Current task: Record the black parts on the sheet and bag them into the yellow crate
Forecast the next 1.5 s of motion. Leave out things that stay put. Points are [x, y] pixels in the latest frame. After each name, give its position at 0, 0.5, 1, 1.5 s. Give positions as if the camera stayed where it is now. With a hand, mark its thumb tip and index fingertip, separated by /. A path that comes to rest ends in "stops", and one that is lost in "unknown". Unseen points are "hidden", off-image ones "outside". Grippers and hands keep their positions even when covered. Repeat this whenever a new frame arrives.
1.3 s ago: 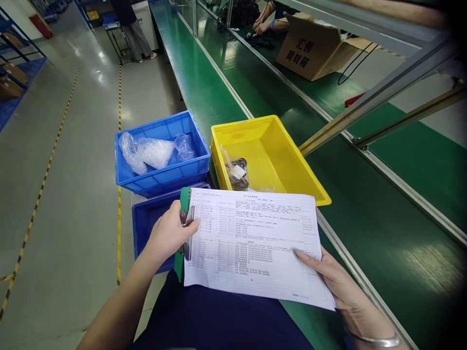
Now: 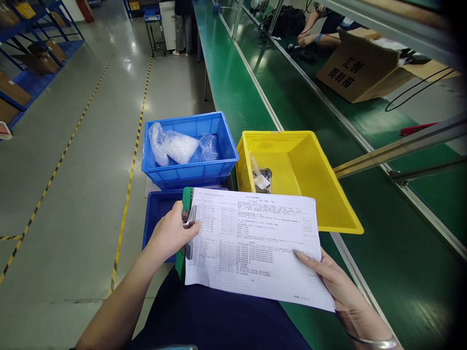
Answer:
green clipboard with printed sheets: [252, 245] [243, 242] [225, 237] [205, 239]
left hand: [199, 222]/[188, 218] [190, 223]/[178, 221] [176, 224]/[162, 222] [160, 226]/[148, 224]
right hand: [295, 250]/[289, 229] [285, 244]/[278, 227] [264, 236]/[262, 226] [244, 238]/[246, 224]

